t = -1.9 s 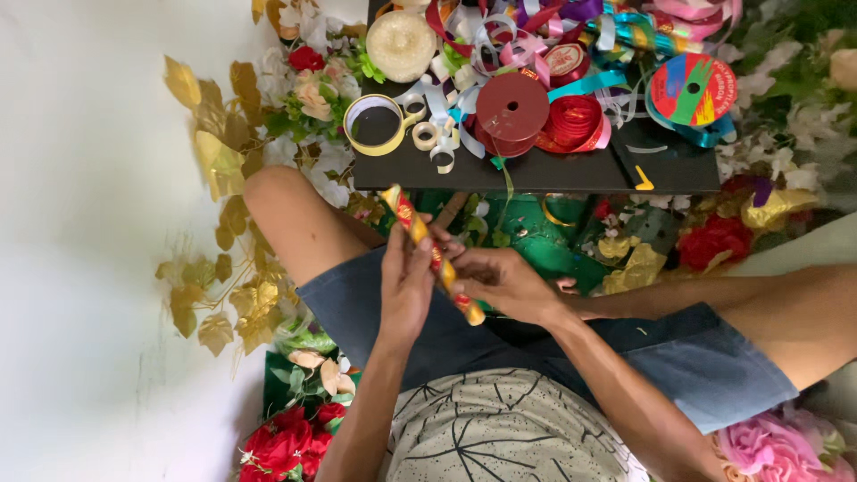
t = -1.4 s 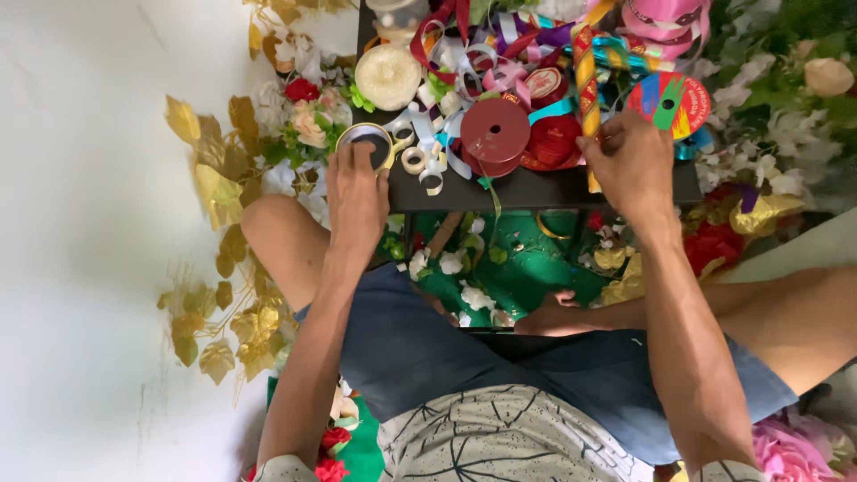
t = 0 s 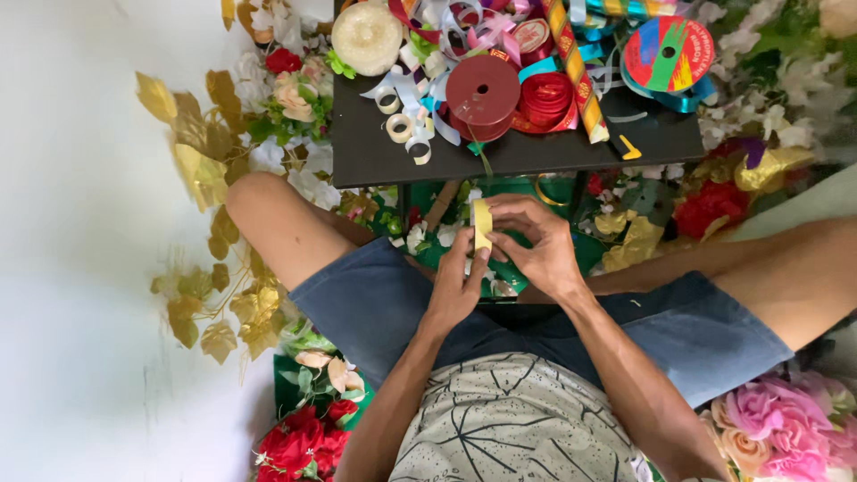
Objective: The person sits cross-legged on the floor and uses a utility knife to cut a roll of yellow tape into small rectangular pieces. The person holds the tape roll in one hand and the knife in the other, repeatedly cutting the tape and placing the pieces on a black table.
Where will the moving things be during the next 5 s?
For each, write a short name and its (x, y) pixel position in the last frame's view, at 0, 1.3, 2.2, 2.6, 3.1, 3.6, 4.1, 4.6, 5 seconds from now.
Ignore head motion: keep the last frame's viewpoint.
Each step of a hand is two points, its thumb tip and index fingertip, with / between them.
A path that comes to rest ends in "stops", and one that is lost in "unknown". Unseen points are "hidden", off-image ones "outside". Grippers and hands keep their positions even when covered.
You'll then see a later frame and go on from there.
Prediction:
yellow tape roll: (481, 228) (377, 221) (371, 207) (370, 203) (371, 211) (385, 205) (385, 213) (371, 207) (381, 207)
black utility knife: (615, 134) (615, 134) (615, 134) (615, 134) (615, 134) (615, 134) (634, 124) (680, 134) (416, 187)
left hand: (491, 251)/(494, 234) (376, 212)/(387, 197) (364, 195)/(378, 186) (366, 195)/(378, 185) (366, 199)/(379, 190) (375, 192)/(391, 186) (378, 200)/(392, 193) (370, 198)/(379, 203) (379, 198)/(390, 190)
right hand: (486, 236)/(490, 210) (378, 191)/(383, 191) (367, 180)/(371, 183) (388, 185)/(356, 182) (391, 185)/(366, 186) (468, 211)/(448, 198) (642, 138)/(641, 128) (623, 168)/(624, 169) (422, 199)/(403, 196)

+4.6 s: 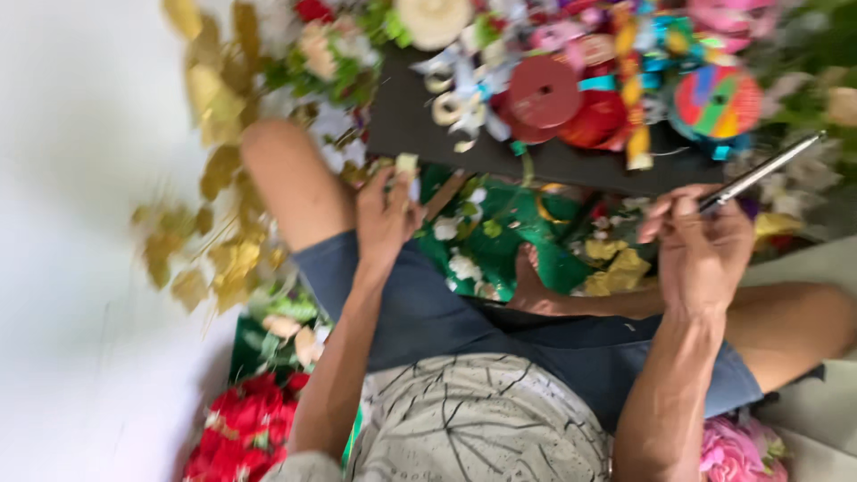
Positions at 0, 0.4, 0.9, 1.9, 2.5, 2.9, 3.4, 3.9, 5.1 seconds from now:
black utility knife: (750, 178) (478, 172) (447, 166) (439, 166) (452, 147) (444, 141) (442, 135) (439, 129) (449, 164)
left hand: (406, 175)/(413, 183) (414, 177)/(425, 171) (401, 182)/(413, 170) (401, 185)/(415, 173) (415, 182)/(427, 171) (418, 180)/(428, 169) (422, 179)/(432, 177) (423, 187)/(427, 181) (417, 192)/(429, 174)
right hand: (679, 199)/(677, 200) (472, 188)/(449, 181) (446, 177)/(438, 161) (447, 172)/(432, 165) (438, 159)/(442, 153) (424, 158)/(439, 149) (422, 156)/(440, 123) (422, 152)/(443, 117) (469, 174)/(444, 163)

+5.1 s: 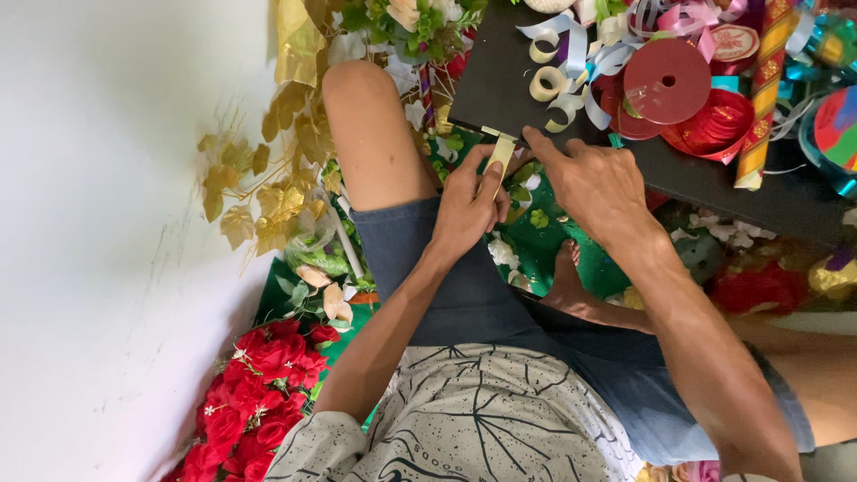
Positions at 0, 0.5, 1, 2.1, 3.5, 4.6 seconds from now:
yellow tape roll: (495, 166) (510, 169) (517, 168) stops
black utility knife: (528, 142) (574, 146) (553, 120) (555, 118) (553, 144) (545, 153)
left hand: (494, 166)/(510, 149) (508, 167)/(527, 153) (516, 164)/(533, 155) (524, 166)/(535, 162) (514, 174)/(531, 161) (517, 175)/(531, 162)
right hand: (555, 158)/(531, 140) (557, 159)/(558, 138) (530, 140)/(547, 135) (528, 132)/(554, 139) (570, 157)/(556, 141) (575, 160)/(551, 145)

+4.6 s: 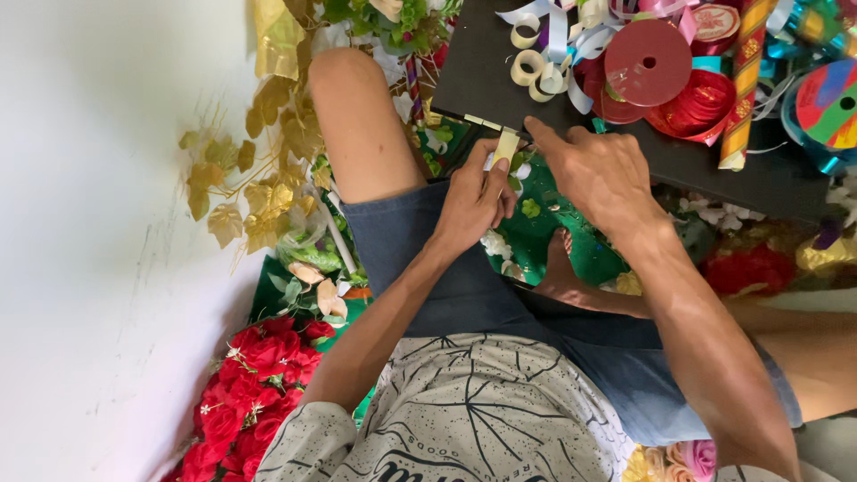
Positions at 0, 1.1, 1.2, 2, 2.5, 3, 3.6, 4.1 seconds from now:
yellow tape roll: (501, 159) (520, 166) (520, 167) (517, 167) (519, 169) (518, 173) (517, 172) (537, 179)
black utility knife: (528, 139) (559, 110) (559, 110) (543, 107) (570, 105) (552, 144) (549, 148) (605, 143)
left hand: (500, 163)/(514, 149) (527, 161)/(531, 164) (527, 162)/(534, 160) (525, 168)/(532, 158) (519, 169)/(532, 153) (515, 171)/(536, 157) (516, 171)/(535, 156) (536, 178)/(555, 162)
right hand: (557, 145)/(533, 131) (534, 129)/(549, 126) (533, 129)/(549, 125) (517, 125)/(550, 96) (557, 112)/(554, 121) (573, 151)/(556, 141) (577, 152)/(550, 134) (587, 152)/(580, 133)

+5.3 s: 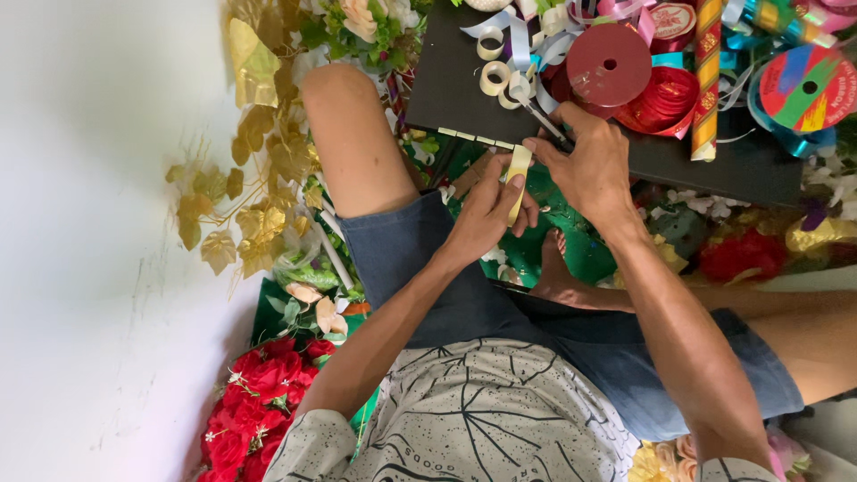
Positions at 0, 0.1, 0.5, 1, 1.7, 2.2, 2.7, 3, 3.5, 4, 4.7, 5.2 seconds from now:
yellow tape roll: (516, 182) (516, 183) (513, 183) (512, 193) (512, 193) (515, 192) (514, 188) (519, 195) (538, 191) stops
black utility knife: (548, 126) (548, 127) (534, 117) (534, 115) (544, 152) (544, 158) (538, 155) (561, 161) (587, 133) (578, 131) (572, 123) (575, 116)
left hand: (516, 176)/(531, 162) (517, 178)/(531, 162) (521, 184)/(531, 163) (519, 186)/(530, 169) (516, 186)/(529, 168) (516, 187)/(529, 168) (516, 189)/(528, 169) (517, 197)/(531, 176) (541, 190)/(551, 172) (538, 187)/(549, 169) stops
right hand: (530, 143)/(539, 133) (528, 143)/(537, 133) (514, 139)/(543, 119) (512, 136)/(548, 111) (562, 157)/(548, 144) (565, 162)/(549, 149) (565, 164)/(542, 149) (589, 174)/(569, 167) (563, 151)/(558, 136) (553, 143)/(550, 136) (543, 146)/(545, 135) (550, 132)/(567, 143)

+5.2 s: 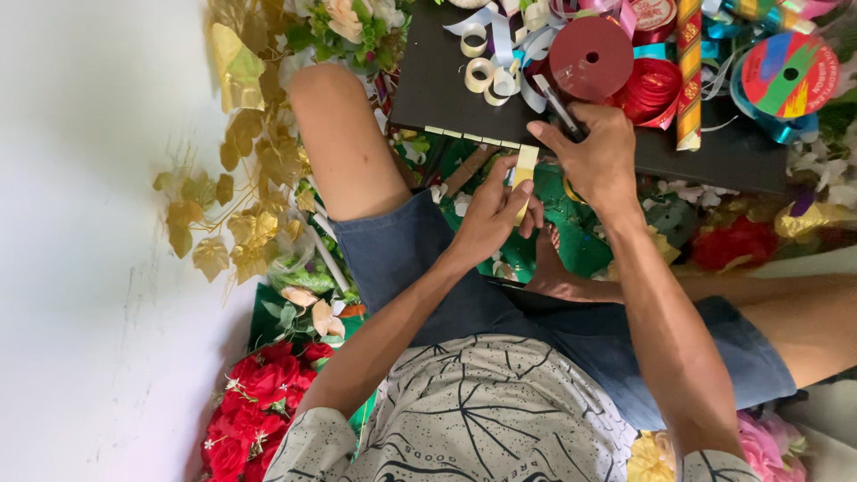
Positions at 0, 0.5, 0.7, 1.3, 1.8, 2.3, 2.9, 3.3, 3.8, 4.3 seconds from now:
yellow tape roll: (522, 185) (521, 186) (521, 184) (518, 191) (521, 189) (520, 190) (523, 193) (533, 197) (541, 206) (544, 194)
black utility knife: (561, 110) (548, 114) (549, 112) (567, 118) (550, 154) (551, 156) (572, 165) (594, 140) (651, 149) (602, 164)
left hand: (525, 186)/(533, 164) (524, 186)/(531, 162) (523, 187)/(531, 163) (521, 187)/(528, 163) (525, 191)/(530, 162) (524, 190)/(530, 161) (532, 199)/(532, 162) (536, 201)/(542, 171) (547, 203)/(556, 176) (551, 183)/(554, 163)
right hand: (537, 127)/(554, 137) (525, 135)/(554, 135) (525, 134)/(556, 137) (559, 134)/(563, 142) (569, 161)/(553, 150) (573, 161)/(550, 150) (599, 173)/(575, 146) (571, 160)/(593, 137) (652, 177)/(658, 138) (588, 173)/(583, 150)

